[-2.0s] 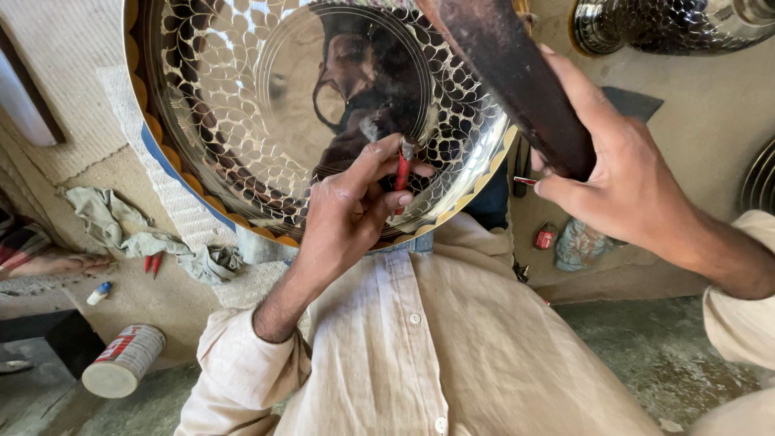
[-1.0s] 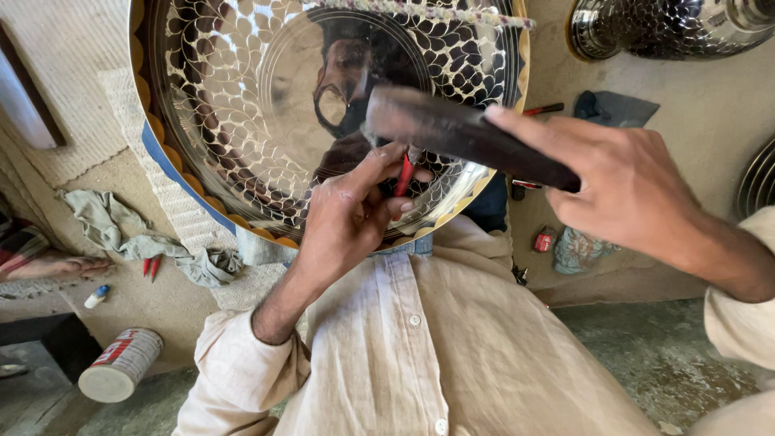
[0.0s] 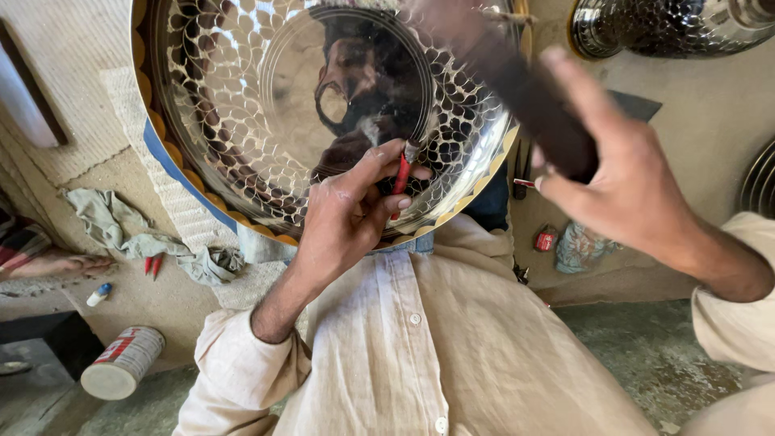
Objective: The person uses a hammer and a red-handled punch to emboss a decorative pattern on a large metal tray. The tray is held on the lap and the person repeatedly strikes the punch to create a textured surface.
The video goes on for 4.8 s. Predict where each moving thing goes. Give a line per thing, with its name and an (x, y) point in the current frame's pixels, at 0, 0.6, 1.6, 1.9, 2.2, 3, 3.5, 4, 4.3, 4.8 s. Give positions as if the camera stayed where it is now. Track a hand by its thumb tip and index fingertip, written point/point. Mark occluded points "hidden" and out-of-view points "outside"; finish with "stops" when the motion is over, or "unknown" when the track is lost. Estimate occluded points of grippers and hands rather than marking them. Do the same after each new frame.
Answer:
dark wooden mallet stick: (523, 87) (484, 145) (489, 125) (543, 79) (488, 139) (488, 136) (576, 147) (642, 146) (630, 134) (669, 155)
red-handled metal punch: (403, 171) (403, 175) (402, 170) (404, 169) (404, 173) (407, 178) (382, 148) (408, 168) (410, 175) (411, 177)
large round patterned metal tray: (332, 84) (332, 84) (332, 84) (332, 84) (332, 84) (332, 84) (336, 96) (317, 113) stops
left hand: (403, 199)/(404, 142) (401, 201)/(409, 150) (400, 195)/(397, 143) (401, 194)/(401, 145) (402, 195)/(403, 149) (401, 200)/(404, 153) (398, 177)/(379, 125) (405, 190)/(414, 141) (410, 200)/(420, 150) (410, 200)/(419, 152)
right hand: (541, 179)/(549, 69) (542, 182)/(519, 96) (545, 172)/(522, 88) (552, 168)/(545, 74) (552, 167)/(532, 87) (548, 177)/(514, 112) (480, 182)/(526, 146) (523, 202)/(576, 168) (547, 199)/(635, 146) (572, 181)/(672, 131)

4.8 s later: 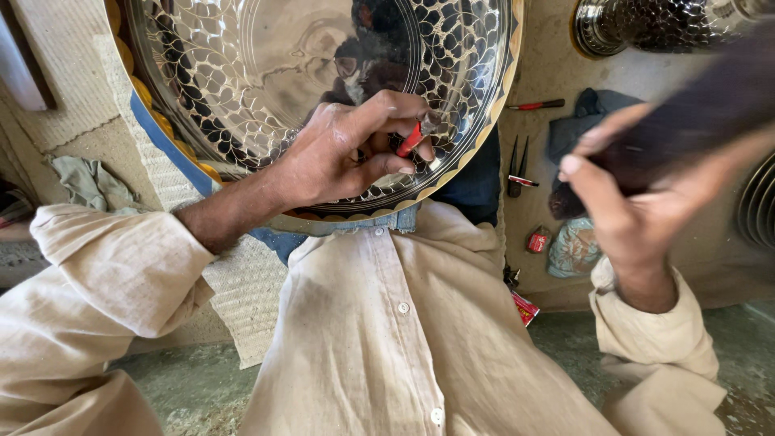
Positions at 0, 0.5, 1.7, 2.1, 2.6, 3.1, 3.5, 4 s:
dark wooden mallet stick: (684, 124) (530, 100) (496, 109) (503, 104) (589, 91) (501, 128) (502, 134) (537, 123)
left hand: (409, 165)/(423, 109) (410, 164)/(425, 108) (417, 164)/(432, 107) (412, 167)/(433, 107) (415, 167)/(436, 110) (412, 168)/(437, 116) (416, 168)/(438, 129) (412, 171)/(443, 120)
right hand: (579, 155)/(690, 95) (538, 154)/(542, 87) (527, 154)/(552, 81) (535, 159)/(570, 79) (535, 161)/(572, 98) (531, 170)/(572, 92) (534, 172)/(575, 99) (524, 180)/(576, 98)

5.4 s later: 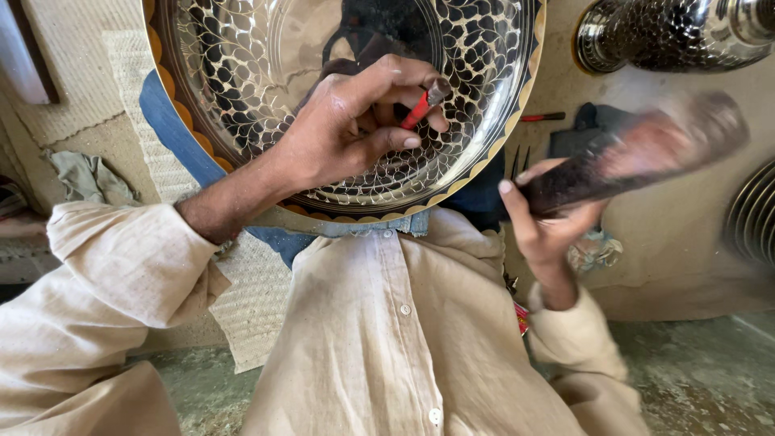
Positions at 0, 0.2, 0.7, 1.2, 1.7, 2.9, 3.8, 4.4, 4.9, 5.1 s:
dark wooden mallet stick: (612, 163) (586, 132) (662, 154) (549, 116) (577, 97) (519, 119) (530, 101) (507, 118) (538, 104) (517, 111)
red-handled metal punch: (420, 109) (425, 120) (423, 122) (427, 126) (427, 122) (427, 128) stops
left hand: (417, 137)/(432, 82) (418, 152)/(441, 87) (416, 151)/(435, 92) (419, 152)/(440, 92) (418, 148)/(440, 92) (419, 157)/(443, 98) (419, 150)/(444, 89) (412, 157)/(444, 105) (414, 156)/(439, 96) (416, 155)/(442, 98)
right hand: (510, 178)/(581, 153) (489, 172)/(549, 137) (566, 194)/(673, 161) (551, 171)/(591, 107) (548, 157)/(596, 81) (552, 160)/(571, 97) (544, 152)/(568, 82) (546, 157)/(579, 89) (543, 155)/(570, 90) (546, 162)/(580, 87)

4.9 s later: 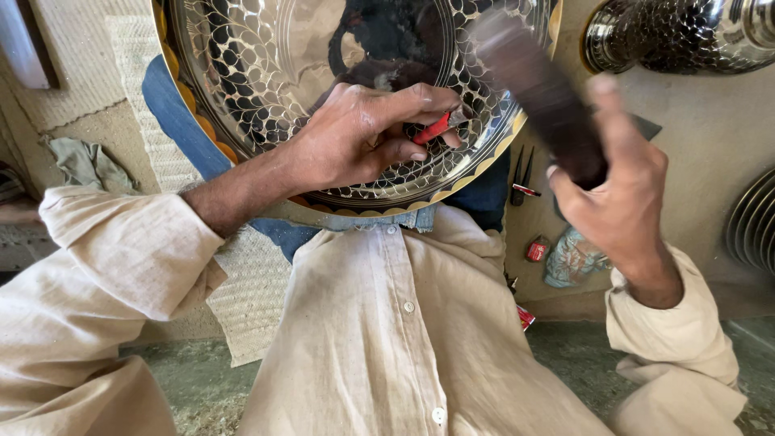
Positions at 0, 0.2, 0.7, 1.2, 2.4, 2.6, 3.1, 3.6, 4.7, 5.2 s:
dark wooden mallet stick: (551, 107) (530, 113) (551, 106) (576, 102) (556, 101) (513, 124) (575, 110) (715, 166) (634, 83) (626, 84)
red-handled metal punch: (437, 126) (438, 127) (428, 103) (436, 120) (437, 126) (434, 130) (443, 129) (438, 130) (435, 133) (436, 137)
left hand: (425, 154)/(454, 95) (427, 154)/(457, 96) (428, 134)/(439, 73) (429, 149)/(455, 89) (431, 153)/(457, 102) (424, 157)/(454, 112) (432, 164)/(455, 100) (431, 158)/(448, 101) (424, 162)/(442, 106) (425, 165)/(444, 110)
right hand: (553, 158)/(585, 94) (556, 165)/(596, 91) (542, 168)/(583, 95) (567, 159)/(610, 94) (566, 157)/(575, 97) (561, 163)/(576, 105) (502, 171)/(553, 132) (650, 168)/outside (568, 155)/(644, 55) (563, 165)/(601, 83)

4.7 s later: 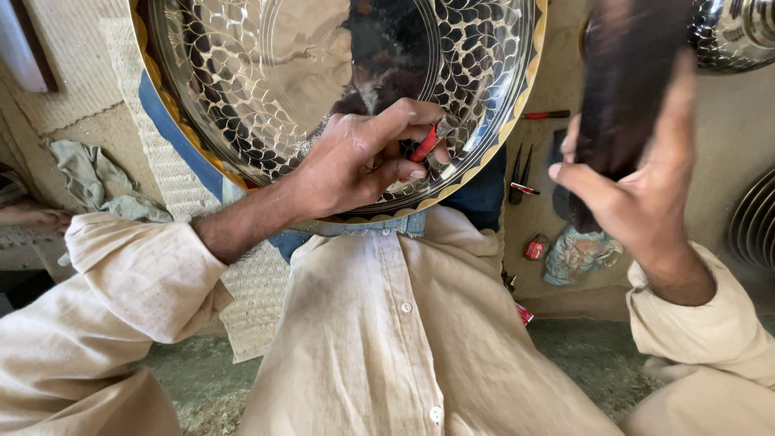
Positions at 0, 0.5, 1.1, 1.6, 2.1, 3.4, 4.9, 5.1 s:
dark wooden mallet stick: (624, 91) (615, 93) (633, 114) (518, 122) (564, 107) (517, 124) (591, 88) (601, 83)
left hand: (417, 171)/(433, 116) (418, 174)/(435, 121) (430, 174)/(455, 125) (428, 176)/(454, 118) (434, 174)/(458, 117) (435, 175)/(461, 122) (430, 162)/(446, 102) (430, 163)/(444, 105)
right hand: (561, 161)/(632, 65) (555, 172)/(590, 93) (586, 164)/(686, 109) (552, 171)/(569, 102) (553, 165)/(591, 97) (565, 171)/(563, 108) (543, 159)/(595, 71) (550, 149)/(591, 66)

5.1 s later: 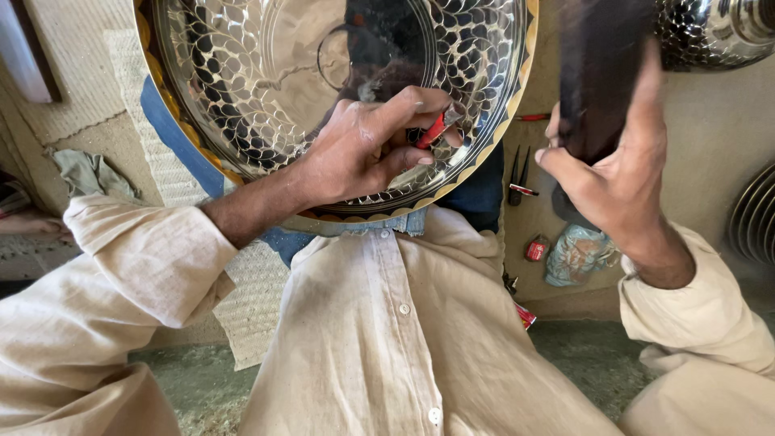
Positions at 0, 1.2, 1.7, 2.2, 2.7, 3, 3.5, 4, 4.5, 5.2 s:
dark wooden mallet stick: (598, 75) (533, 88) (494, 87) (506, 84) (583, 71) (513, 102) (552, 96) (539, 100) (528, 78) (512, 64)
red-handled metal punch: (436, 128) (420, 113) (421, 120) (426, 121) (427, 121) (426, 123) (426, 123) (411, 95) stops
left hand: (430, 158)/(443, 100) (425, 140)/(427, 82) (423, 149)/(430, 90) (425, 149)/(431, 90) (422, 148)/(433, 92) (420, 149)/(438, 93) (424, 150)/(438, 97) (415, 116)/(422, 77) (412, 125)/(405, 70) (409, 129)/(409, 70)
right hand: (549, 143)/(588, 58) (563, 139)/(591, 76) (557, 121)/(575, 51) (543, 124)/(560, 56) (543, 146)/(562, 68) (564, 141)/(568, 74) (572, 153)/(593, 87) (568, 156)/(590, 87) (570, 131)/(583, 70) (561, 113)/(574, 38)

